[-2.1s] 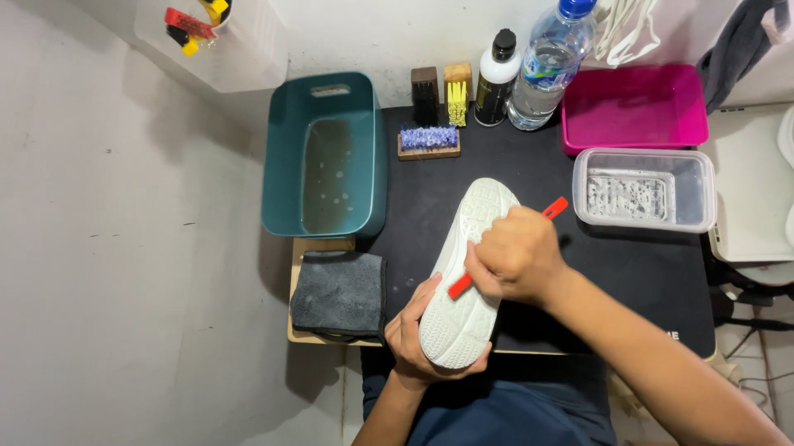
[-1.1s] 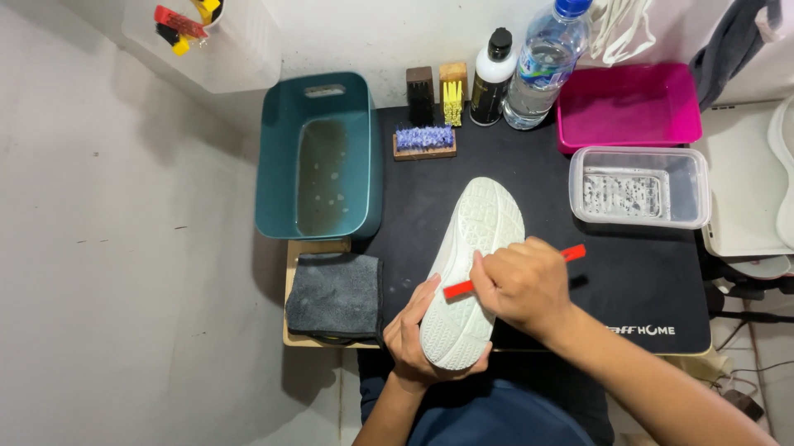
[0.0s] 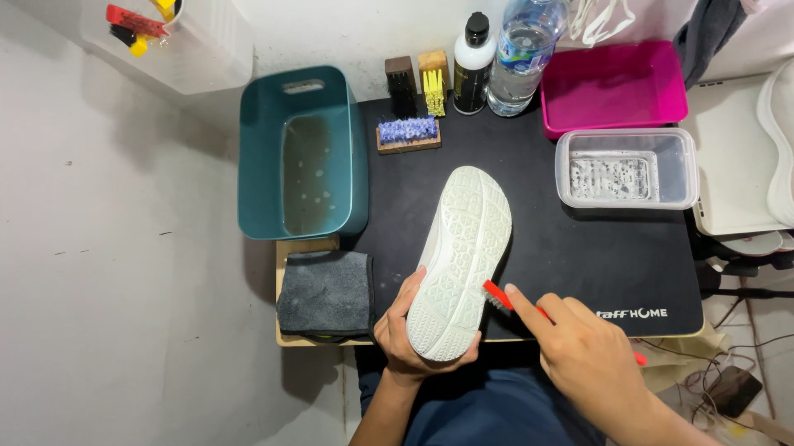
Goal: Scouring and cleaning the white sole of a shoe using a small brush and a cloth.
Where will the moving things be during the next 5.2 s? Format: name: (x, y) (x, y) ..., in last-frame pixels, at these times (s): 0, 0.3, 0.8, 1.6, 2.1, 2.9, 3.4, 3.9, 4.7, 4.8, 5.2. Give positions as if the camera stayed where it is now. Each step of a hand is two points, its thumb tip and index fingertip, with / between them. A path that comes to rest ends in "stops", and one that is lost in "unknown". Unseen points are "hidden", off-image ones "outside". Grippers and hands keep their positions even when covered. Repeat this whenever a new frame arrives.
small red long-handled brush: (563, 323) (524, 310) (535, 310) (511, 261) (528, 224) (520, 209) (522, 202) (526, 194) (511, 237) (529, 209) (482, 289)
right hand: (556, 335)/(516, 290) (523, 313)/(481, 275) (533, 316)/(484, 279) (471, 270)/(496, 278) (485, 235)/(511, 242) (481, 228)/(509, 231) (487, 224)/(508, 223) (492, 205)/(514, 214) (475, 255)/(499, 259) (490, 219)/(516, 230) (439, 293)/(480, 308)

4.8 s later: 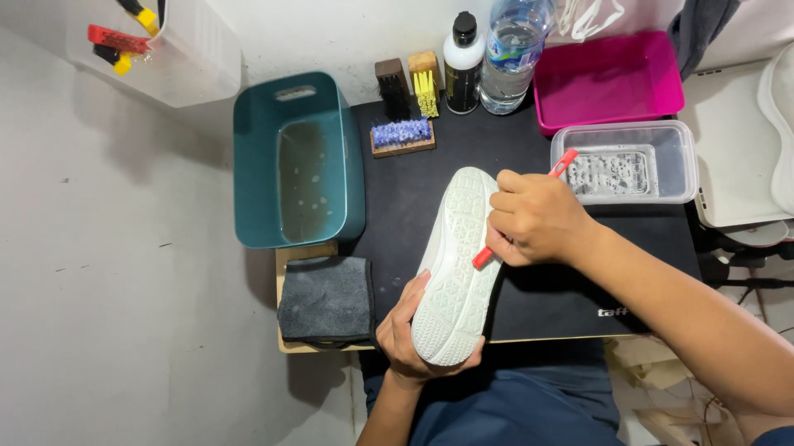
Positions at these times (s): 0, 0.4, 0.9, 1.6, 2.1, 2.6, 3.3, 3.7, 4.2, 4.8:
white sneaker: (458, 265) (461, 262) (459, 264) (466, 266) (463, 266) (473, 273) (470, 284) (465, 282) (464, 282) (471, 286)
small red long-handled brush: (525, 208) (479, 291) (526, 303) (573, 333) (581, 348) (574, 348) (533, 352) (514, 356) (501, 358) (543, 373)
left hand: (482, 335)/(420, 292) (481, 342)/(418, 288) (481, 334)/(419, 291) (487, 338)/(419, 288) (483, 338)/(415, 287) (494, 346)/(428, 296) (494, 359)/(421, 300) (467, 338)/(422, 304) (452, 339)/(426, 305) (475, 341)/(428, 306)
right hand: (486, 220)/(513, 230) (436, 297)/(478, 310) (507, 313)/(462, 275) (550, 340)/(502, 292) (558, 346)/(517, 309) (546, 345)/(518, 308) (495, 333)/(483, 315) (491, 343)/(457, 308) (481, 352)/(462, 304) (526, 358)/(507, 311)

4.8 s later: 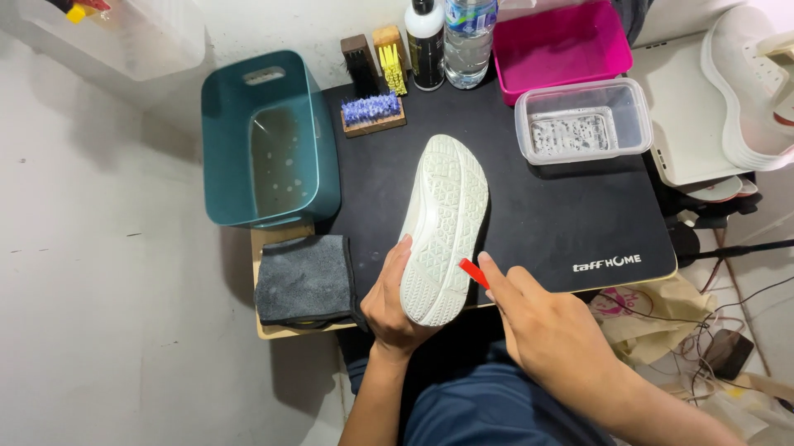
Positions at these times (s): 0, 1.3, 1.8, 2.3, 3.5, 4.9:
white sneaker: (444, 229) (436, 200) (425, 198) (422, 200) (422, 197) (420, 224)
small red long-handled brush: (522, 315) (504, 285) (538, 259) (466, 225) (473, 178) (478, 191)
left hand: (452, 285)/(404, 253) (443, 253)/(394, 220) (436, 253)/(383, 215) (436, 259)/(385, 223) (432, 253)/(385, 216) (446, 298)/(367, 249)
right hand: (505, 304)/(483, 258) (472, 280)/(457, 253) (497, 254)/(505, 270) (420, 237)/(446, 246) (430, 193)/(465, 201) (458, 205)/(452, 176)

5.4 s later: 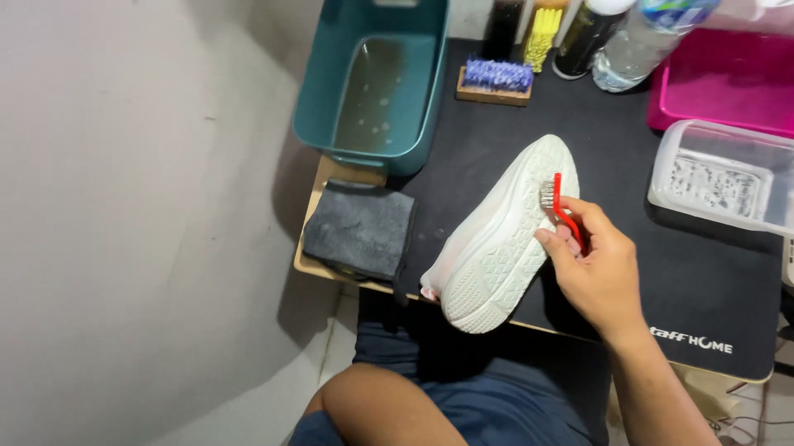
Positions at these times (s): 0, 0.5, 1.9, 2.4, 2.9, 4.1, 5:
white sneaker: (502, 235) (510, 243) (552, 205) (532, 219) (521, 233) (487, 239) (483, 246)
small red long-handled brush: (578, 238) (583, 244) (764, 194) outside (743, 200) (607, 143) (583, 186)
left hand: outside outside (513, 266)/(505, 232) (526, 273)/(478, 238) (506, 304)/(466, 245) (451, 289)/(427, 251) (455, 288)/(431, 256)
right hand: (541, 231)/(558, 203) (548, 237)/(562, 215) (789, 209)/(722, 178) outside (688, 183)/(728, 219) (566, 152)/(595, 165) (538, 188)/(567, 209)

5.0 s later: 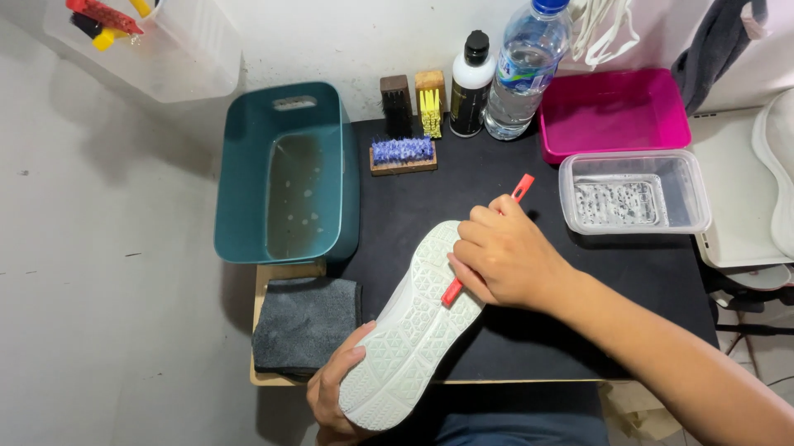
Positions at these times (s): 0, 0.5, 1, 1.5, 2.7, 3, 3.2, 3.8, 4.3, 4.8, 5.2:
white sneaker: (412, 325) (426, 311) (433, 310) (437, 306) (448, 307) stops
small red long-handled brush: (488, 240) (513, 294) (539, 322) (547, 326) (570, 331) (537, 295) (549, 331) (560, 313) (534, 290) (546, 278) (556, 306)
left hand: (394, 378)/(364, 349) (424, 397)/(381, 344) (416, 396)/(387, 341) (421, 379)/(389, 337) (426, 396)/(392, 335) (433, 391)/(400, 340) (432, 381)/(404, 344) (436, 393)/(399, 341) (431, 376)/(400, 342) (431, 369)/(400, 339) (425, 363)/(400, 336)
right hand: (449, 252)/(481, 265) (522, 318)/(460, 264) (532, 331)/(471, 288) (533, 340)/(479, 292) (576, 347)/(529, 301) (530, 309)/(491, 263) (551, 350)/(512, 297) (553, 322)/(517, 281) (530, 308)/(492, 269) (544, 288)/(479, 252) (552, 308)/(491, 267)

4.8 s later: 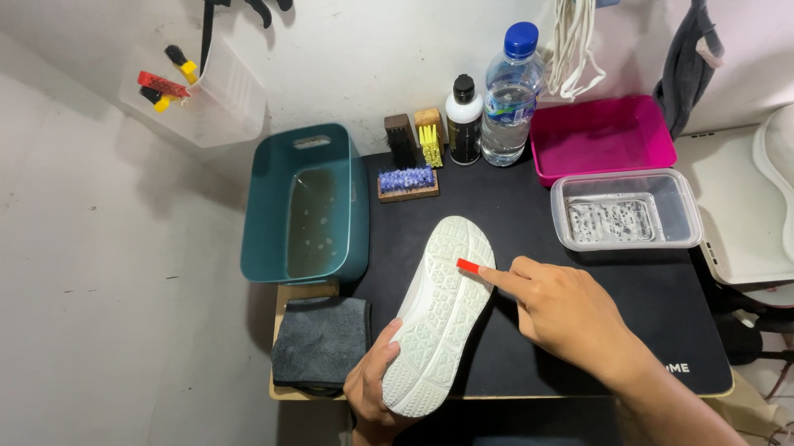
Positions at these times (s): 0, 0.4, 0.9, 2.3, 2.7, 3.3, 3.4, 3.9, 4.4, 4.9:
white sneaker: (438, 315) (439, 314) (442, 313) (439, 315) (442, 317) (420, 329) (412, 335) (398, 344) (383, 354) (387, 357)
small red long-handled brush: (533, 291) (545, 318) (550, 332) (529, 305) (532, 290) (563, 296) (550, 295) (513, 290) (462, 319) (481, 255)
left hand: (421, 371)/(394, 345) (415, 366)/(394, 342) (422, 381)/(396, 342) (422, 386)/(396, 345) (421, 374)/(396, 346) (419, 406)/(366, 344) (406, 409)/(355, 349) (387, 425)/(343, 362) (369, 440)/(329, 371) (377, 439)/(331, 379)
right hand: (533, 301)/(471, 268) (542, 320)/(484, 282) (549, 348)/(506, 299) (534, 318)/(492, 262) (531, 306)/(496, 258) (518, 286)/(550, 310) (503, 286)/(537, 312) (489, 283)/(505, 307) (431, 323)/(456, 337) (450, 259)/(471, 271)

